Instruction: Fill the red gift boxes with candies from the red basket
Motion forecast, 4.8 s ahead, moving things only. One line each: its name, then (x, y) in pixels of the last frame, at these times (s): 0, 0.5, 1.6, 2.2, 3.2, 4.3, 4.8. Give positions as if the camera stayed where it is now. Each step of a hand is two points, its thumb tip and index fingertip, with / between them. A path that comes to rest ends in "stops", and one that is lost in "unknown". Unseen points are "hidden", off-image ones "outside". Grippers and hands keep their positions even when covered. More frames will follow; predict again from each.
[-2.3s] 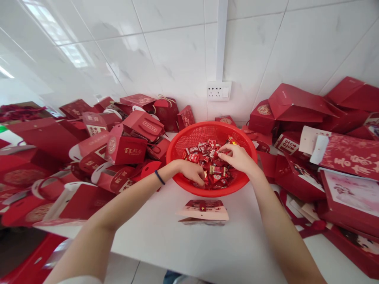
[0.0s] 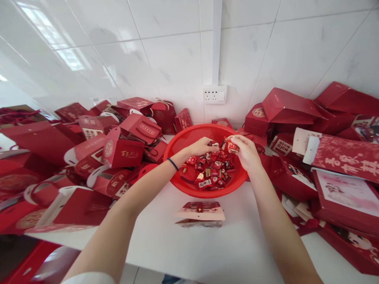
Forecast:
bunch of red wrapped candies: (232, 146) (220, 147) (225, 146) (229, 145) (229, 144) (220, 164) (223, 160)
left hand: (222, 150)/(214, 152) (224, 163)/(218, 159) (221, 148)/(212, 153) (218, 165)/(217, 167) (224, 179)/(222, 172) (197, 164)/(203, 166) (186, 227)/(198, 218)
right hand: (229, 137)/(229, 139) (220, 145)/(225, 144) (223, 145)/(232, 148) (230, 138)/(239, 145) (230, 140)/(232, 135) (212, 157)/(215, 159) (223, 155)/(226, 157)

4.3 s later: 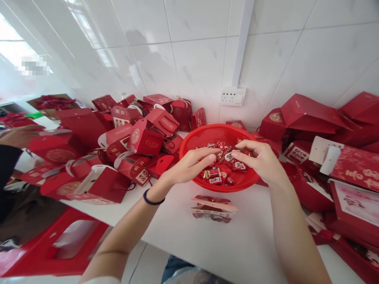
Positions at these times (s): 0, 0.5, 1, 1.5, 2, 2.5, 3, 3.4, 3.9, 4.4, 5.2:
bunch of red wrapped candies: (236, 159) (239, 155) (240, 158) (257, 143) (259, 143) (251, 145) (264, 142) (266, 142) (273, 140) (273, 141) (260, 146)
left hand: (214, 156)/(219, 159) (201, 210)/(212, 204) (209, 158)/(213, 163) (223, 171)/(235, 170) (231, 160)/(232, 158) (243, 127)/(245, 132) (234, 171)/(241, 158) (228, 157)/(236, 154) (236, 159)/(239, 157) (239, 169)/(241, 168) (246, 140)/(247, 137)
right hand: (230, 152)/(231, 155) (239, 151)/(242, 153) (237, 151)/(239, 151) (254, 142)/(254, 132) (254, 143)/(256, 141) (247, 146)/(247, 146) (259, 142)/(259, 141) (261, 141)/(263, 141) (267, 140)/(269, 140) (269, 140)/(271, 141) (255, 141)/(259, 142)

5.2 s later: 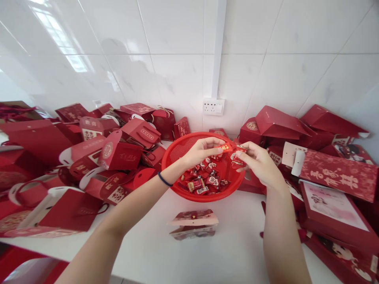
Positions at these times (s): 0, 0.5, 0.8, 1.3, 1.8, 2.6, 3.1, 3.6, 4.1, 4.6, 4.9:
bunch of red wrapped candies: (238, 156) (244, 154) (246, 153) (244, 153) (244, 154) (238, 150) (243, 147) (245, 148) (239, 151) (230, 152) (228, 154)
left hand: (225, 151)/(227, 148) (208, 168)/(215, 163) (209, 169)/(216, 166) (208, 163)/(213, 160) unknown
right hand: (233, 152)/(237, 152) (239, 150)/(241, 150) (242, 149)/(244, 149) (239, 150)/(241, 150) (241, 150)/(241, 150) (239, 145)/(241, 145) (245, 143)/(247, 144) (247, 143)/(247, 144) (241, 145)/(240, 145) (235, 145)/(234, 144) (231, 148)/(230, 145)

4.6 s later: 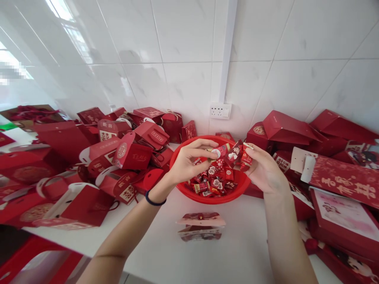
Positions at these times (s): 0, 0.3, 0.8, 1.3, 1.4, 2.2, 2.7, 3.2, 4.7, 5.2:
red gift box with cartoon couple: (201, 226) (201, 226) (201, 226) (201, 226) (202, 213) (207, 215) (207, 218) (208, 218) (207, 225) (180, 114)
bunch of red wrapped candies: (238, 155) (235, 157) (235, 158) (237, 159) (236, 161) (214, 201) (210, 202) hidden hidden hidden
left hand: (213, 163)/(219, 159) (218, 161)/(218, 147) (207, 172)/(210, 159) (186, 212)/(194, 207) (186, 196)/(192, 201) (200, 231)/(204, 196) (200, 233)/(206, 197) (201, 233)/(206, 201) (194, 212)/(200, 211) (171, 98)/(170, 100)
right hand: (243, 148)/(241, 147) (238, 151)/(237, 148) (240, 152)/(239, 151) (243, 152)/(244, 151) (242, 156)/(242, 154) (213, 203)/(206, 200) (207, 206)/(195, 207) (206, 198)/(194, 202) (228, 219)/(221, 216) (241, 206)/(236, 206)

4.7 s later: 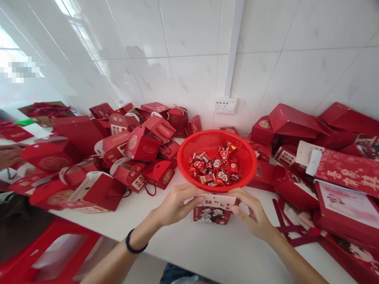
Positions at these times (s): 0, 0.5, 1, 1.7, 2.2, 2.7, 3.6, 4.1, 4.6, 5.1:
red gift box with cartoon couple: (213, 209) (187, 107) (191, 119) (180, 130) stops
red floral gift box with white flap: (346, 170) (346, 170) (346, 170) (346, 170) (346, 170) (346, 170) (352, 170) (309, 200) (219, 205) (213, 211)
left hand: (201, 197)/(207, 197) (178, 92)/(176, 94) (184, 106)/(185, 106) (173, 121)/(174, 123) (180, 126)/(181, 126) (181, 124)/(181, 121) (209, 137)/(210, 137) (246, 168)/(251, 161) (218, 190)/(216, 195) (216, 198)/(215, 198)
right hand: (233, 204)/(227, 203) (246, 194)/(241, 195) (241, 195)/(239, 197) (239, 196)/(237, 198) (239, 196)/(237, 201) (257, 191)/(252, 193) (337, 143)/(335, 146) (323, 161)/(323, 148) (242, 209)/(239, 211) (231, 200)/(236, 211)

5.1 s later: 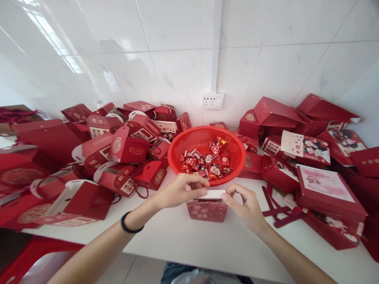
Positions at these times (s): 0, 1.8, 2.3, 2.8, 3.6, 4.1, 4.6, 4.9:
left hand: (209, 191)/(209, 192) (202, 170)/(209, 165) (209, 175)/(212, 174) (211, 178)/(212, 173) (196, 155)/(204, 153) (201, 165)/(206, 158) (218, 142)/(213, 139) (218, 143)/(216, 140)

